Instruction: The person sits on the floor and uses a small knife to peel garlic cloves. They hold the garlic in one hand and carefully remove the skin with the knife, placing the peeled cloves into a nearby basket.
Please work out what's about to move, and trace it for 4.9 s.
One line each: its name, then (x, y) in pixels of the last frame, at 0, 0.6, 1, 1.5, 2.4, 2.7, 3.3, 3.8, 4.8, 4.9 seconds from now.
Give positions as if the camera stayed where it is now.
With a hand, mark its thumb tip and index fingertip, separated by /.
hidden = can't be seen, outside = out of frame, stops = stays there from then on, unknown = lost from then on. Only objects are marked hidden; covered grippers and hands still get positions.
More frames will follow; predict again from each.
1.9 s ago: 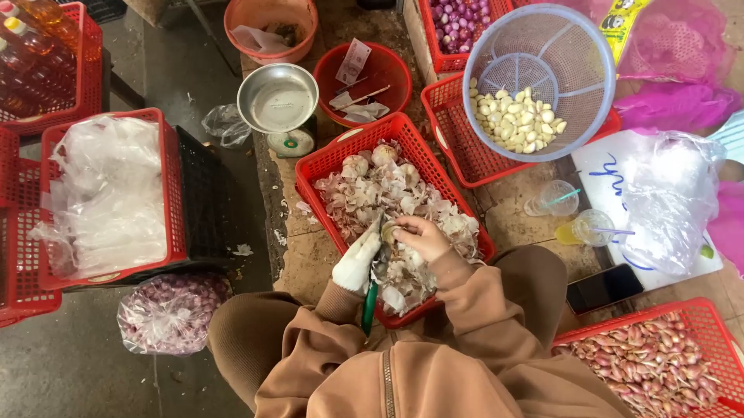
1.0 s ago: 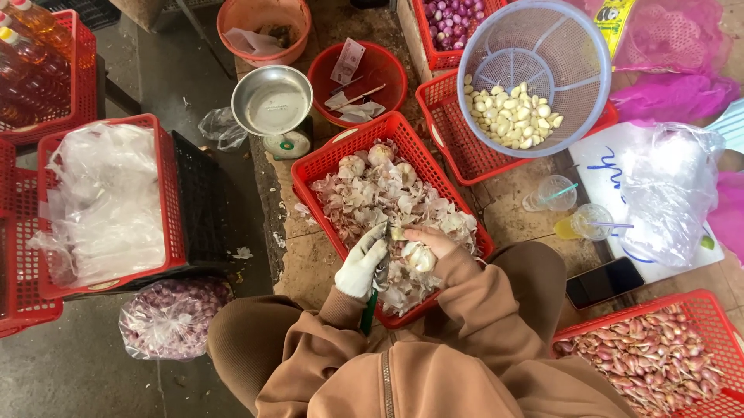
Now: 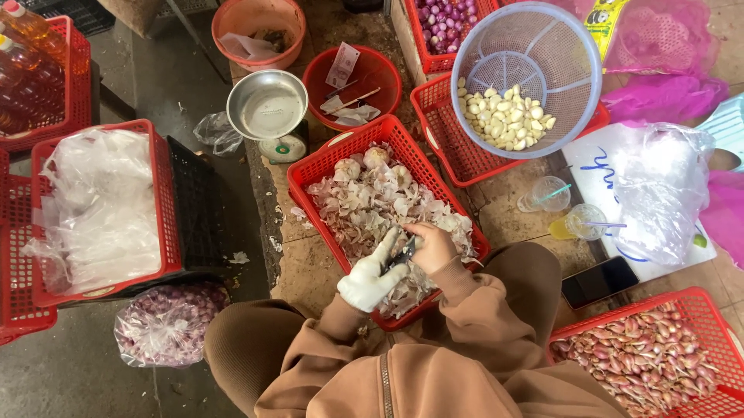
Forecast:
small green-handled knife: (386, 266) (372, 284) (385, 274) (381, 265) (376, 279) (370, 285) stops
garlic bulb: (422, 254) (420, 260) (422, 261) (419, 268) (423, 261) (421, 261) (419, 261) (420, 261) (468, 184) (456, 189)
left hand: (408, 272)/(396, 229) (376, 241)/(367, 216) (407, 267)/(395, 223) (401, 257)/(396, 227) (391, 255)/(391, 230) (391, 253)/(376, 215) (394, 258)/(384, 219) (369, 240)/(361, 220) (377, 245)/(369, 224) (377, 242)/(377, 238)
right hand: (408, 252)/(401, 231) (410, 233)/(406, 223) (413, 231)/(408, 220) (410, 240)/(408, 236) (401, 244)/(402, 227) (409, 233)/(402, 216) (412, 230)/(400, 219) (414, 235)/(398, 225) (499, 154)/(477, 145) (480, 160)/(457, 159)

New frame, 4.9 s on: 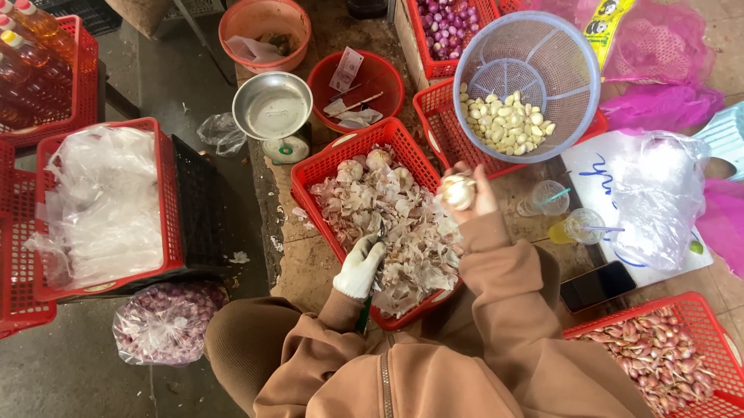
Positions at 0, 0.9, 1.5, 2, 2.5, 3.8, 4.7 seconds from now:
small green-handled knife: (371, 280) (386, 290) (375, 284) (384, 267) (373, 284) (372, 286) (385, 265)
garlic bulb: (458, 190) (412, 241) (412, 245) (416, 262) (407, 266) (416, 258) (419, 265)
garlic clove: hidden hidden (386, 228) (406, 239) (392, 240) (407, 229) (407, 232)
left hand: (379, 243)/(379, 239) (412, 271)/(406, 235) (372, 232)/(382, 239) (403, 264)/(392, 228) (371, 246)/(378, 235) (364, 237)/(360, 221) (401, 266)/(396, 232)
right hand: (482, 162)/(459, 161) (424, 209)/(408, 224) (411, 211)/(410, 222) (411, 235)/(411, 238) (401, 236)/(398, 237) (413, 233)/(410, 224) (412, 233)/(409, 236)

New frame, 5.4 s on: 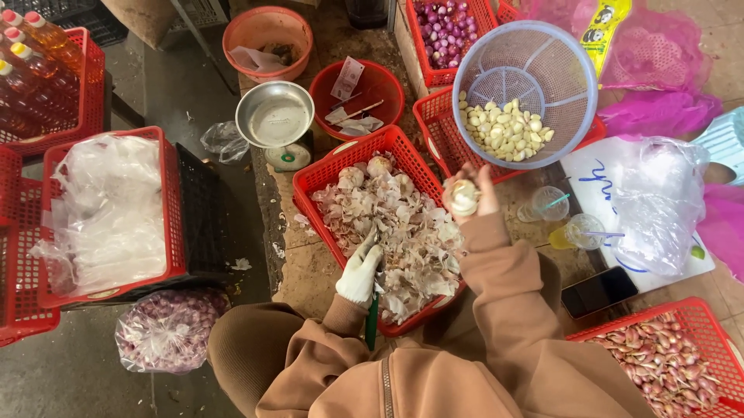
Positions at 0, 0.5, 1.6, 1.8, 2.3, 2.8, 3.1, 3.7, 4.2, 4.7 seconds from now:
small green-handled knife: (373, 290) (384, 295) (371, 283) (374, 286) (379, 269) (374, 288) (378, 282) (380, 292) stops
garlic bulb: (463, 196) (410, 237) (397, 250) (407, 256) (410, 263) (409, 267) (414, 269) (415, 267) (417, 263) (424, 264)
left hand: (379, 246)/(376, 231) (405, 271)/(399, 235) (352, 229)/(359, 251) (371, 242)/(379, 247) (397, 258)/(388, 227) (369, 248)/(376, 238) (392, 256)/(392, 231) (400, 261)/(395, 231) (380, 253)/(387, 238) (389, 255)/(389, 233)
right hand: (488, 165)/(468, 165) (422, 218)/(411, 223) (413, 229)/(407, 237) (384, 241)/(381, 215) (400, 235)/(403, 232) (400, 239)/(399, 239) (396, 244)/(396, 234) (405, 238)/(405, 233) stops

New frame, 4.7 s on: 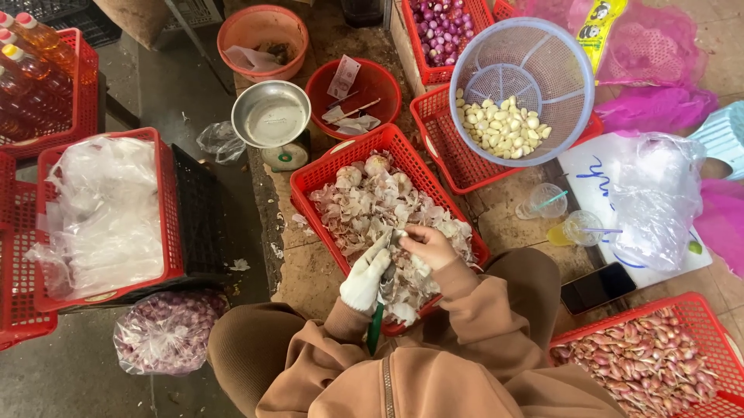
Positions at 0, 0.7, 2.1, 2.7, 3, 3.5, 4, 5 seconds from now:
small green-handled knife: (380, 293) (375, 290) (378, 285) (373, 286) (374, 283) (377, 287) (386, 267) (389, 268)
garlic bulb: (421, 264) (429, 258) (399, 248) (410, 270) (407, 271) (412, 271) (420, 267) (419, 275)
garlic clove: (400, 235) (405, 241) (391, 240) (388, 245) (381, 244) (389, 243) (402, 238) (405, 243)
left hand: (386, 255)/(385, 234) (384, 252)/(381, 229) (362, 242)/(363, 239) (391, 256)/(385, 248) (379, 243)/(378, 249) (383, 246)/(387, 249) (399, 265)/(393, 232) (402, 272)/(398, 241)

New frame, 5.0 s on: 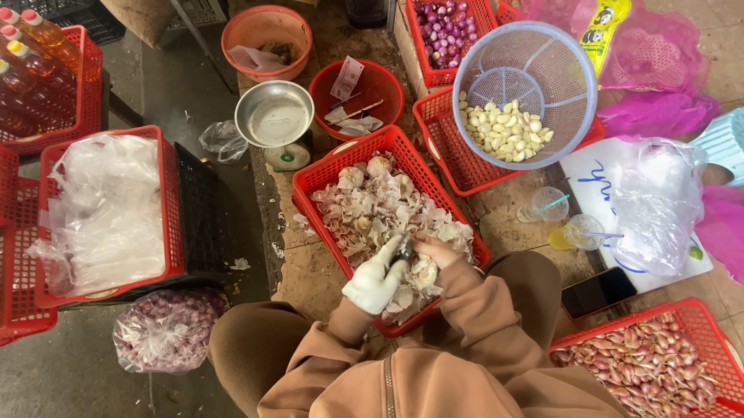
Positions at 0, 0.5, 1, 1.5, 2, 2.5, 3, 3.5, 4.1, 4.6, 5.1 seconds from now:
small green-handled knife: (393, 265) (386, 266) (385, 265) (388, 267) (385, 283) (389, 269) (390, 268) (386, 270) (384, 275) (393, 269) (390, 276)
left hand: (406, 268)/(402, 237) (398, 260)/(397, 234) (394, 254)/(393, 228) (402, 263)/(396, 227) (404, 250)/(397, 226) (401, 271)/(400, 235) (406, 268)/(405, 234) (400, 263)/(401, 233) (401, 258)/(396, 241) (408, 268)/(399, 228) (402, 268)/(395, 232)
right hand: (407, 239)/(405, 238) (402, 246)/(400, 233) (402, 246)/(399, 226) (405, 250)/(399, 223) (401, 261)/(399, 226) (412, 253)/(411, 223) (409, 256)/(409, 227) (407, 254)/(408, 228) (402, 256)/(403, 230) (410, 246)/(408, 221) (409, 248)/(409, 225)

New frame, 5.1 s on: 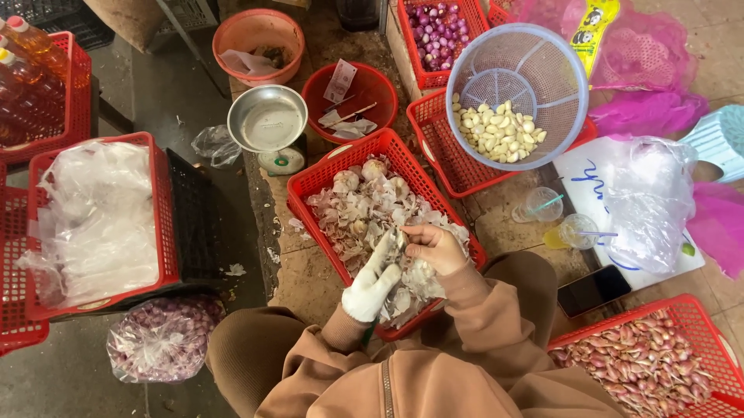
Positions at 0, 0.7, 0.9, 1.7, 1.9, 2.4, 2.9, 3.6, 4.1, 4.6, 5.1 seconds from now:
small green-handled knife: (385, 279) (384, 278) (382, 287) (387, 282) (382, 289) (392, 267) (399, 270) (379, 288) (386, 288) (370, 282) (381, 294)
garlic bulb: (421, 271) (420, 272) (425, 272) (419, 269) (418, 272) (425, 269) (423, 274) (422, 271) (414, 269) (471, 185) (407, 223)
garlic clove: (401, 238) (400, 247) (404, 241) (402, 241) (399, 242) (408, 232) (406, 237) (406, 242) (399, 237) (481, 133) hidden
left hand: (396, 271)/(390, 235) (397, 257)/(397, 234) (388, 260)/(392, 236) (400, 254)/(397, 242) (375, 248)/(377, 239) (403, 268)/(395, 229) (410, 279)/(406, 238) (393, 263)/(392, 237) (390, 255)/(388, 237) (364, 243)/(364, 228) (397, 264)/(389, 225)
right hand: (403, 251)/(404, 228) (402, 257)/(401, 233) (408, 253)/(408, 227) (401, 254)/(404, 231) (404, 252)/(401, 229) (418, 242)/(413, 221) (412, 231)/(409, 226) (409, 243)/(408, 229) (400, 249)/(400, 238) (504, 156)/(485, 152) (412, 230)/(407, 211)

